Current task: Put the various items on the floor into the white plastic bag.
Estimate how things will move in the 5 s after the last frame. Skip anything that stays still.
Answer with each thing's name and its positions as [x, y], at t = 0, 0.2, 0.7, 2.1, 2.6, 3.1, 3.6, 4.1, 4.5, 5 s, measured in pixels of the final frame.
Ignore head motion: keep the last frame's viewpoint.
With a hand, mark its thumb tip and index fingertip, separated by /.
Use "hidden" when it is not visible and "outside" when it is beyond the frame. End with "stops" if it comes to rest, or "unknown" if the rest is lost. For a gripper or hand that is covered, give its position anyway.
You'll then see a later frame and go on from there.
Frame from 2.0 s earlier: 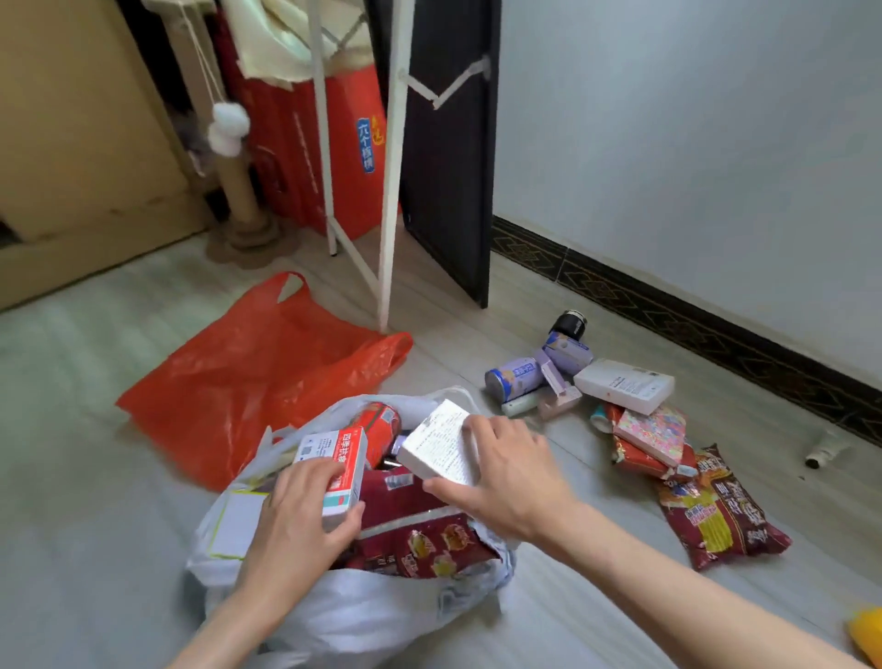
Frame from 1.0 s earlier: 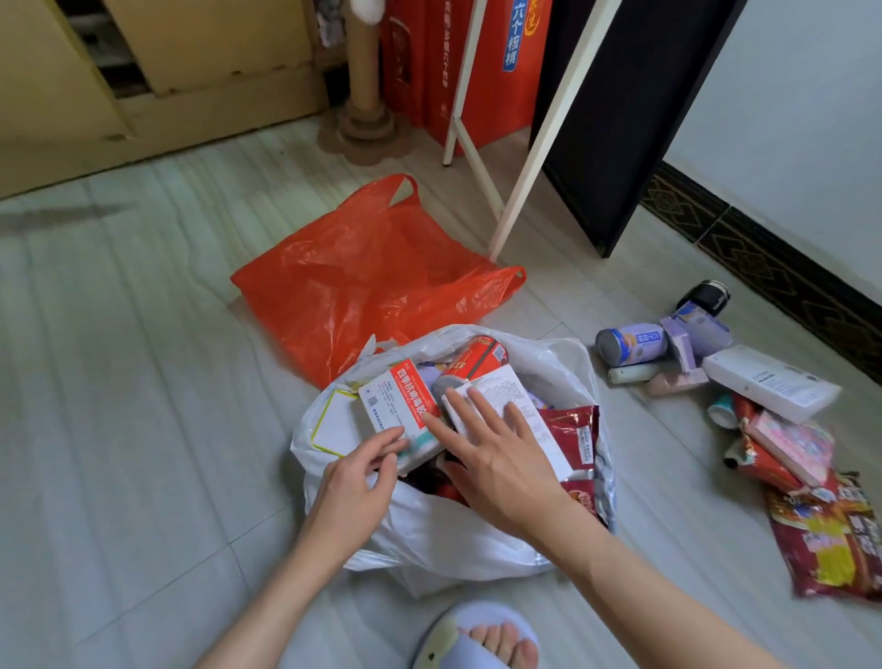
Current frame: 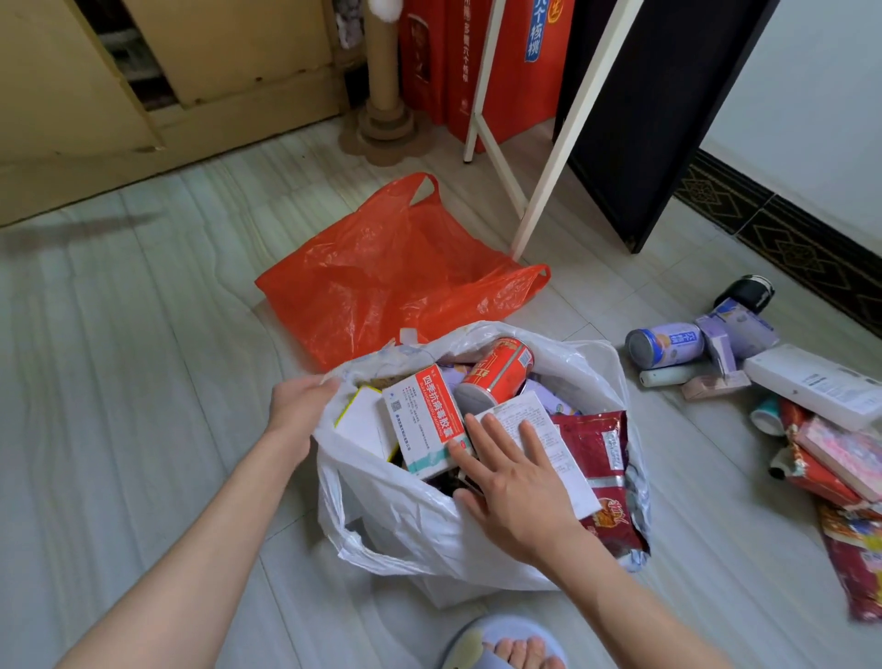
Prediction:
white plastic bag: [448, 517] [450, 511] [457, 499] [475, 474] [482, 474] [477, 468] [483, 457] [489, 450] [526, 386] [526, 386]
white box with fine print: [540, 448] [536, 453] [513, 485] stops
left hand: [336, 383]/[333, 384] [342, 361]/[350, 361] [475, 324]/[473, 315] [492, 583]/[495, 522] [452, 555]/[455, 564] [437, 628]/[456, 605] [475, 571]/[485, 566] [493, 649]/[493, 619] outside unknown
right hand: [453, 482]/[445, 429] [449, 473]/[443, 434] [616, 394]/[632, 386] [653, 527]/[657, 523] [735, 557]/[721, 586] [606, 602]/[587, 603] [638, 605]/[628, 588] outside outside unknown

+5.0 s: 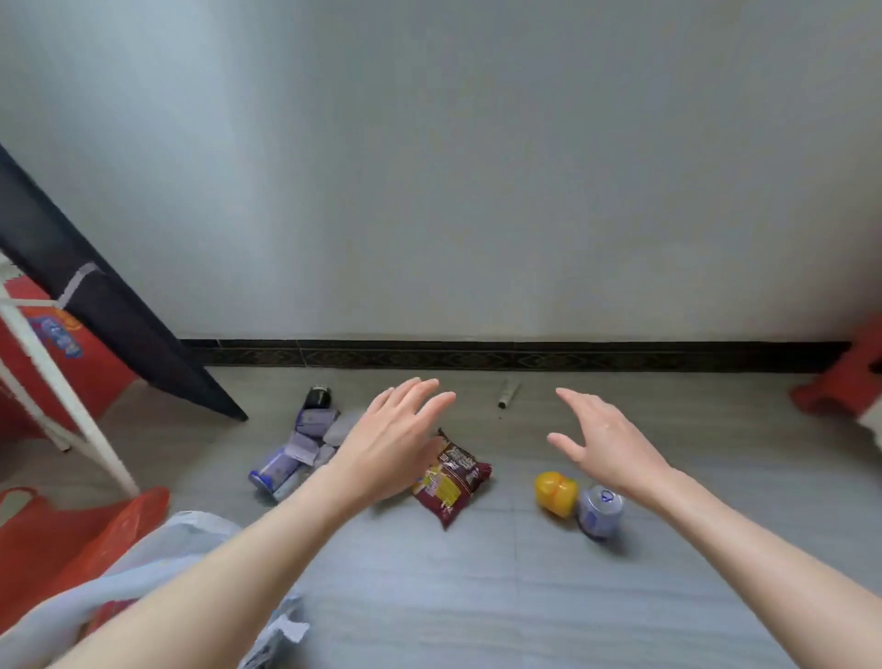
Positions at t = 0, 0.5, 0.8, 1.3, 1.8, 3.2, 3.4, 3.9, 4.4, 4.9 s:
round yellow container: [557, 494] [557, 494] [563, 496] [561, 514] [480, 484] [47, 660] [52, 648] outside outside outside
purple drink can: [599, 510] [599, 517] [599, 523] [601, 542] [553, 497] [179, 576] [150, 580] [164, 617] [163, 611] [162, 605]
left hand: [440, 432]/[454, 384] [521, 515]/[528, 475] [546, 505]/[558, 464] [566, 528]/[549, 490] [478, 502]/[482, 457] outside/[45, 614] [49, 659]/[46, 608] outside/[48, 638] [200, 519]/[202, 474] [343, 466]/[334, 443]
right hand: [548, 429]/[557, 381] [586, 510]/[599, 474] [592, 513]/[597, 480] [588, 531]/[599, 498] [542, 488]/[550, 454] [122, 591]/[132, 544] [97, 595]/[108, 554] [124, 610]/[120, 575] [281, 472]/[276, 433] [411, 448]/[415, 420]

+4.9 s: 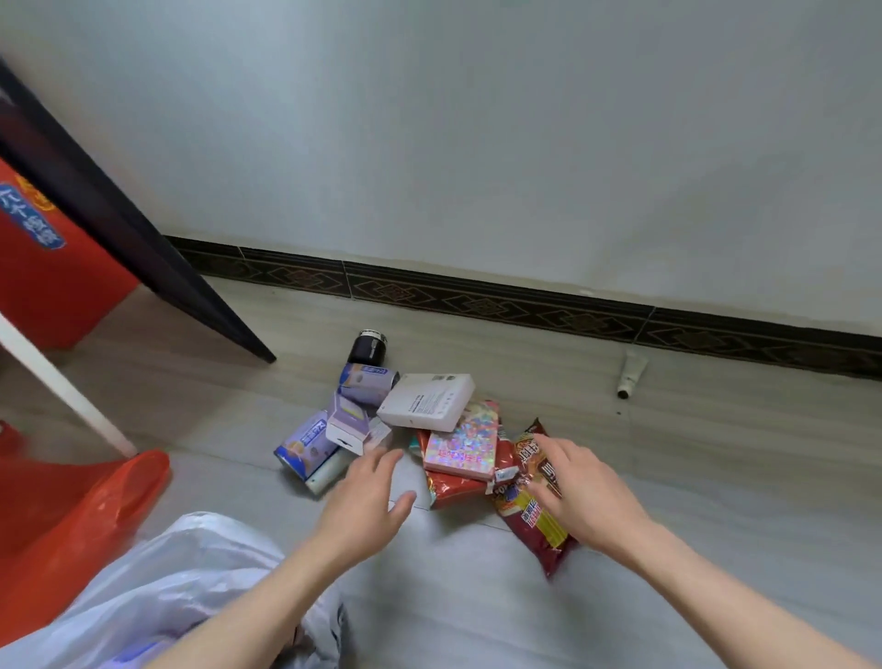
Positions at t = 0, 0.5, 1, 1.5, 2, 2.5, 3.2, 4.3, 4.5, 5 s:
white plastic bag: [179, 586] [179, 586] [179, 586] [179, 586] [179, 586] [179, 586] [179, 586] outside outside outside
pink cartoon box: [464, 440] [462, 452] [462, 447] [464, 441] [179, 500] outside outside outside stops
white box with QR label: [426, 400] [421, 400] [453, 371] [478, 367] [325, 393] outside outside outside stops
left hand: [413, 484]/[399, 440] [451, 456]/[426, 454] [467, 463]/[423, 458] [452, 436]/[435, 433] [86, 512]/[78, 507] outside outside outside outside outside
right hand: [526, 476]/[530, 425] [426, 419]/[455, 358] [458, 404]/[484, 354] [480, 399]/[504, 364] [321, 475]/[382, 363] outside outside [155, 561]/[168, 584] [60, 593]/[89, 614] outside

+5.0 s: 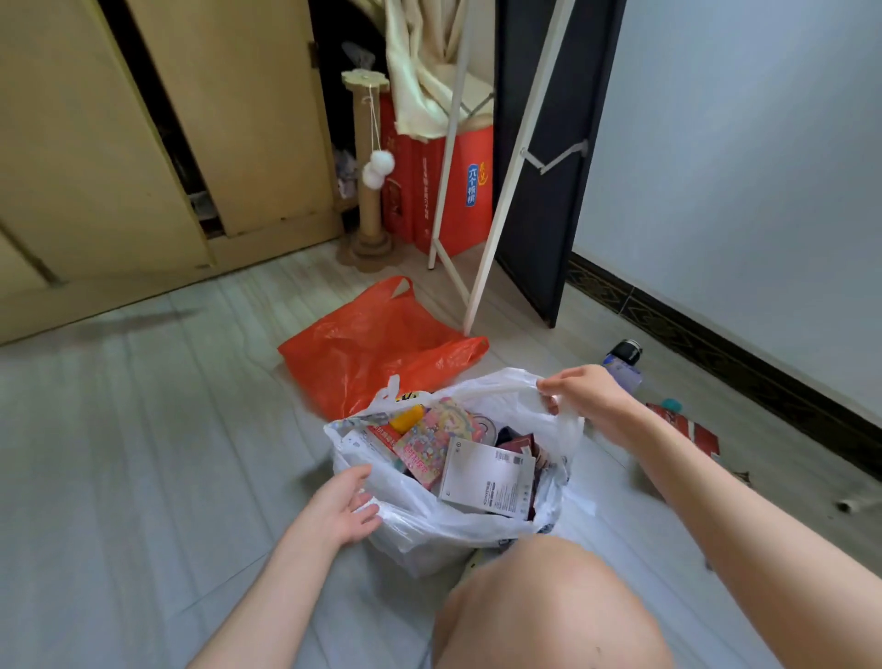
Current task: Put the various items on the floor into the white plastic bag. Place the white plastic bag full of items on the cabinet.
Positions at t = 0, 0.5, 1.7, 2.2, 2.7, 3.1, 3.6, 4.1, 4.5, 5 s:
white plastic bag: [448, 490] [453, 488] [444, 398] hidden hidden hidden hidden outside outside outside
left hand: [374, 471]/[371, 481] [392, 450]/[393, 457] unknown
right hand: [534, 383]/[543, 402] [541, 376]/[538, 387] outside unknown

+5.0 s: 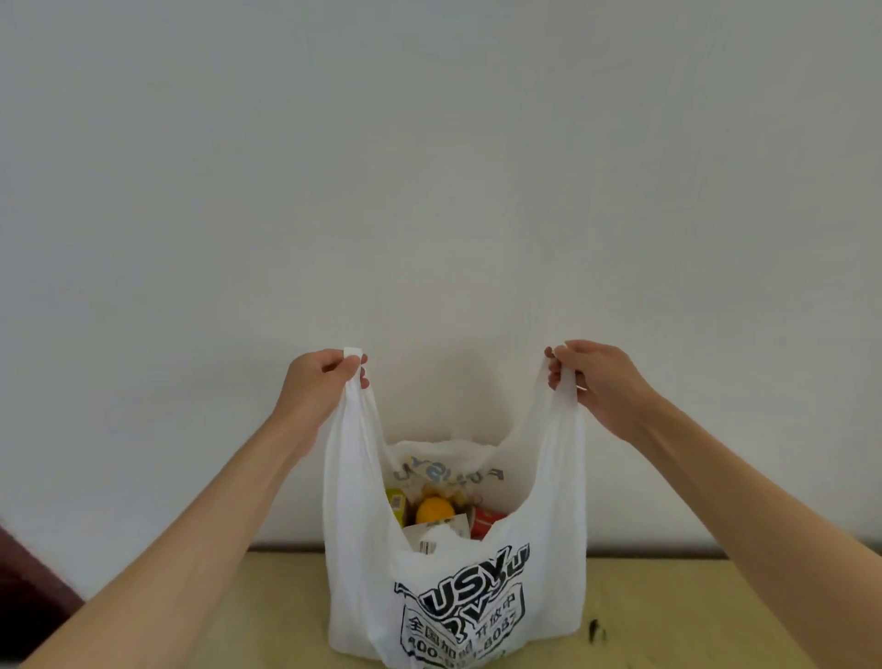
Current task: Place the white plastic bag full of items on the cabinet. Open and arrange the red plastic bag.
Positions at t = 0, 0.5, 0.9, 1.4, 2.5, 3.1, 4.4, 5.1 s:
white plastic bag: [455, 552] [459, 586] [442, 662] [442, 662] hidden hidden hidden hidden
left hand: [352, 359]/[367, 363] [352, 413]/[361, 418] [330, 500]/[314, 464] outside unknown
right hand: [556, 353]/[545, 359] [580, 409]/[565, 412] [626, 492]/[622, 475] outside unknown

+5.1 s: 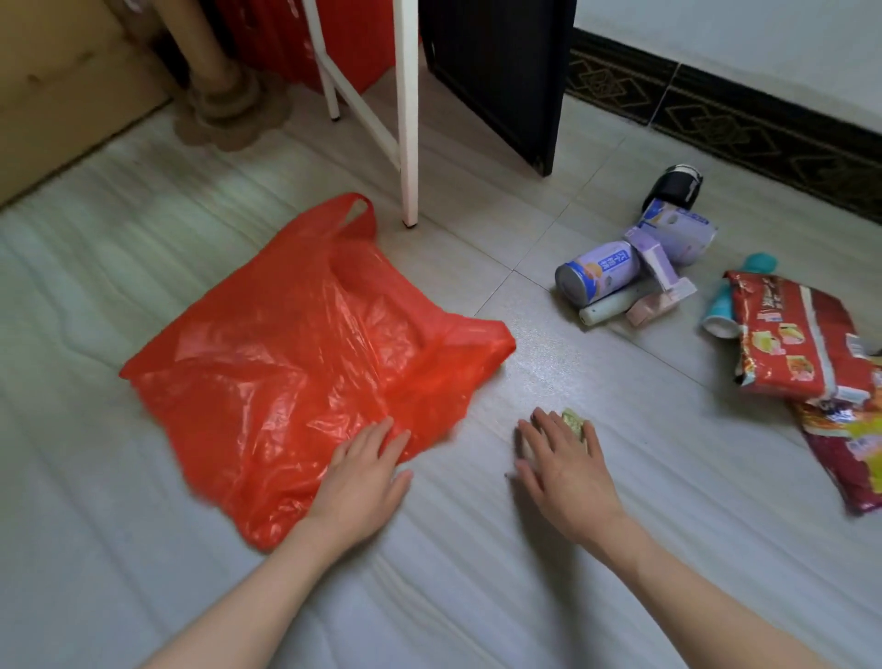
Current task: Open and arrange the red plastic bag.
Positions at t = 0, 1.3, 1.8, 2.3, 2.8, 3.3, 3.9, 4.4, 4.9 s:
red plastic bag: [303, 372] [413, 395] [527, 523] [577, 522] [591, 429] [433, 478] [466, 480] [494, 458] [492, 441]

